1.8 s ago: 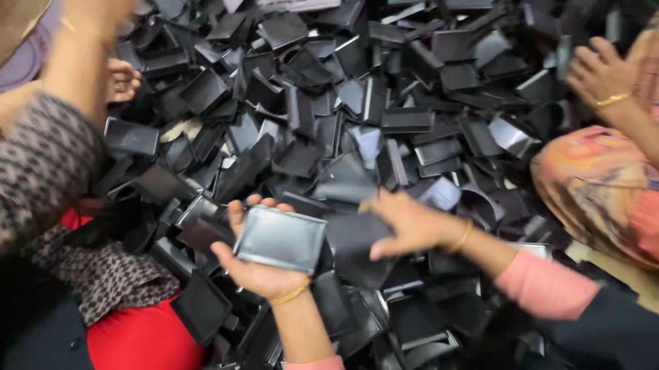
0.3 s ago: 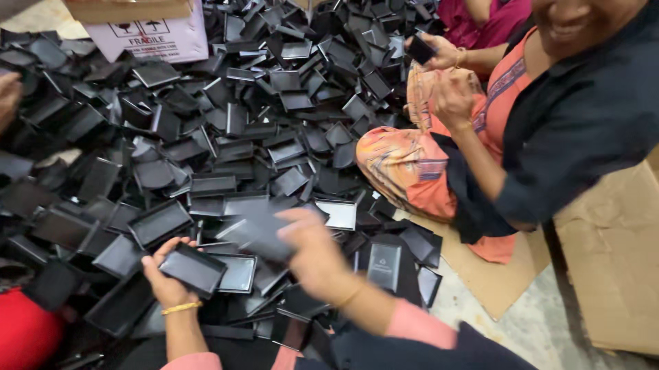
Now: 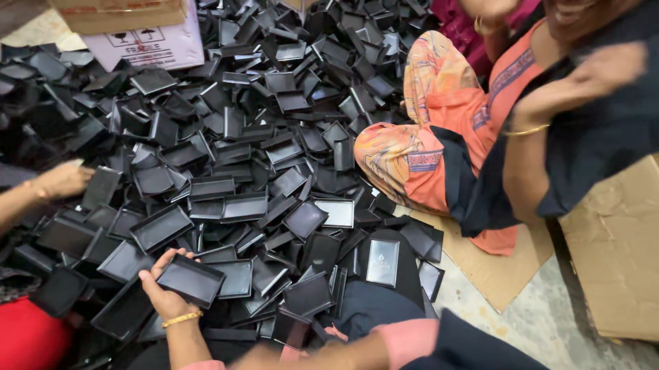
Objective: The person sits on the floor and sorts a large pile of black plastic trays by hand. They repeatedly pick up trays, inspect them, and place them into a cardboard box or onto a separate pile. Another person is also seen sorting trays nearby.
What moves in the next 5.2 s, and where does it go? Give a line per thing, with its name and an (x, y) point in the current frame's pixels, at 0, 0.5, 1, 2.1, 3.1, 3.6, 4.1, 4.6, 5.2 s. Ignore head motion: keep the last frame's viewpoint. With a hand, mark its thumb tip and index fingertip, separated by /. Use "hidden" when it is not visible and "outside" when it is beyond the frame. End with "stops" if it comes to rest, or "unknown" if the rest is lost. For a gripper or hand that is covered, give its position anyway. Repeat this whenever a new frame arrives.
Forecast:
black rectangular plastic tray: (192, 281) (173, 267) (168, 201) (137, 200) (185, 187) (212, 184) (245, 223) (276, 228) (288, 236)
ribbed black plastic piece: hidden hidden hidden hidden (274, 134) (218, 166) (255, 191) (280, 224) (289, 227)
left hand: (137, 271)/(171, 249) (109, 271)/(149, 233) (116, 193)/(147, 172) (80, 200)/(111, 176) (151, 175)/(182, 166) (195, 182)/(205, 173) (219, 204)/(245, 191) (246, 211)/(264, 194) (271, 234)/(264, 236)
right hand: (251, 364)/(222, 358) (415, 238)/(404, 235) (306, 220)/(314, 208) (191, 168)/(181, 147) (275, 136)/(274, 125) (229, 176)/(230, 162) (254, 208)/(257, 181) (288, 240)/(283, 214) (304, 234)/(299, 227)

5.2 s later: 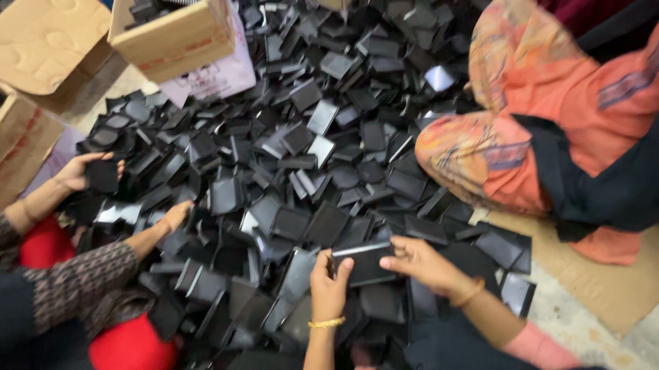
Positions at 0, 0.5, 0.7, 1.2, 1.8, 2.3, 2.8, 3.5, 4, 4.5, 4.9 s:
black rectangular plastic tray: hidden hidden hidden hidden (270, 202) (264, 232) (265, 254) (257, 226) (261, 224) (258, 224) (292, 260)
black plastic tray: hidden hidden hidden hidden (309, 133) (390, 170) hidden hidden hidden hidden hidden
ribbed black plastic piece: hidden hidden hidden hidden hidden hidden hidden hidden hidden (293, 186) (297, 245)
left hand: (343, 263)/(336, 264) outside/(120, 365) (279, 235)/(260, 217) (278, 204)/(275, 197) (253, 200)/(252, 196) (245, 228)/(243, 208) (234, 247)/(248, 228) (228, 223)/(246, 205) (230, 222)/(249, 205) (230, 219)/(250, 205) (284, 243)/(281, 226)
right hand: (381, 264)/(374, 253) (371, 260)/(361, 255) (384, 256)/(375, 250) (247, 90)/(249, 80) (318, 150)/(318, 126) (392, 187)/(388, 190) outside (311, 135)/(312, 126) (318, 137)/(312, 113) (303, 198)/(294, 178) (309, 269)/(305, 235)

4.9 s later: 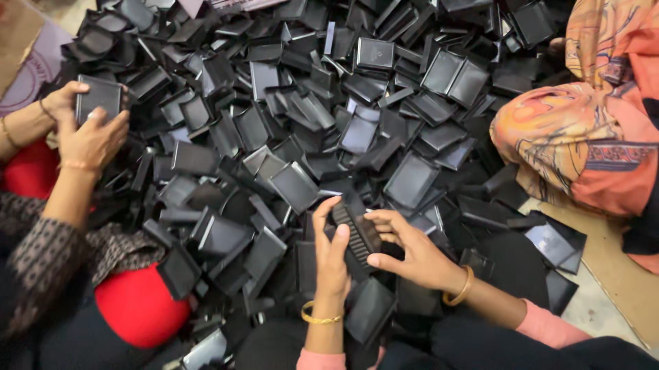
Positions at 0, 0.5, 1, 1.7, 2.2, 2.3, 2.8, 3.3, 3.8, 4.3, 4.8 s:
black rectangular plastic tray: (348, 247) (353, 305) (374, 275) (429, 322) (376, 324) (367, 331) (302, 342) (274, 271) (278, 254) (297, 191) (299, 200)
ribbed black plastic piece: (355, 228) (371, 287) (382, 273) (428, 328) outside hidden hidden hidden hidden hidden hidden
left hand: (342, 226)/(333, 199) (323, 301)/(324, 258) (371, 241)/(361, 212) (410, 338)/(400, 315) (338, 315)/(344, 289) (328, 318)/(336, 288) (241, 344)/(272, 294) (211, 277)/(240, 230) (226, 256)/(251, 215) (246, 183)/(279, 152) (269, 182)/(283, 168)
right hand: (371, 261)/(365, 215) (392, 326)/(387, 264) (392, 334)/(401, 283) (460, 353)/(458, 318) outside outside (381, 204)/(381, 165) (431, 315)/(405, 291) (329, 154)/(325, 137) (377, 296)/(358, 290) (335, 112)/(327, 90)

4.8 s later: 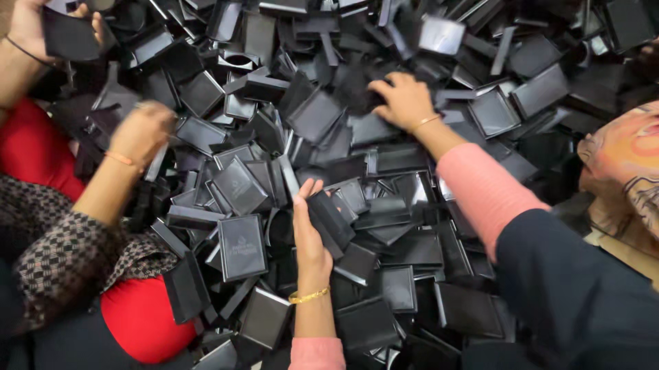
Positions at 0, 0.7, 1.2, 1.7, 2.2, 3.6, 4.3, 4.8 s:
black rectangular plastic tray: (329, 221) (328, 210) (325, 210) (330, 203) hidden hidden hidden hidden
left hand: (296, 198)/(313, 180) (282, 198)/(310, 170) (295, 189)/(309, 175) (295, 190)/(313, 172) (296, 188)/(307, 185) (502, 320)/(512, 305) (349, 345)/(328, 323) outside/(461, 368)
right hand: (375, 114)/(369, 86) (436, 204)/(428, 204) (337, 141)/(332, 112) (400, 221)/(403, 212) (349, 204)/(342, 163) (542, 257)/(543, 248) (468, 284)/(471, 249) (516, 296)/(530, 269)

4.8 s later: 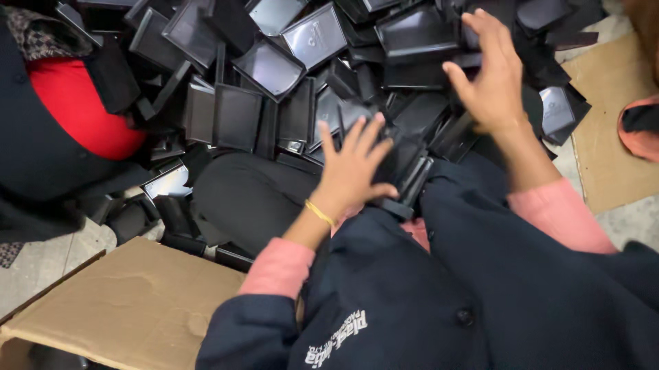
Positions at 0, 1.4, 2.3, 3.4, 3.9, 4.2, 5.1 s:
bunch of curved black plastic trays: hidden (508, 54) (483, 87) (468, 78) (472, 79) (472, 81) hidden
left hand: (395, 191)/(392, 143) (380, 195)/(390, 159) (331, 77)/(336, 51) (274, 77)/outside (347, 85)/(341, 49) (395, 110)/(380, 77) (335, 95)/(322, 64)
right hand: (454, 68)/(471, 23) (484, 69)/(512, 45) (465, 100)/(501, 77) (451, 105)/(486, 77) (456, 109)/(489, 81) (456, 108)/(488, 85) outside

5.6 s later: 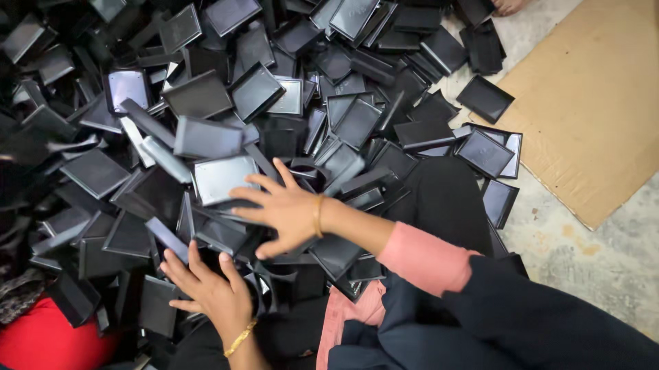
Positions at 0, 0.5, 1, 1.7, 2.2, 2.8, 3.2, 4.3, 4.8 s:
left hand: (225, 252)/(190, 241) (241, 240)/(207, 225) (225, 240)/(194, 224) (267, 184)/(248, 164) (274, 179)/(252, 157) (277, 128)/(256, 101) (276, 149)/(277, 135) (306, 231)/(307, 196) (250, 218)/(231, 185)
right hand: (266, 259)/(239, 210) (405, 73)/(421, 58) (331, 152)/(329, 115) (406, 18)/(402, 13) outside (281, 181)/(258, 136) (367, 164)/(356, 152) (356, 238)/(318, 199) (383, 184)/(391, 134)

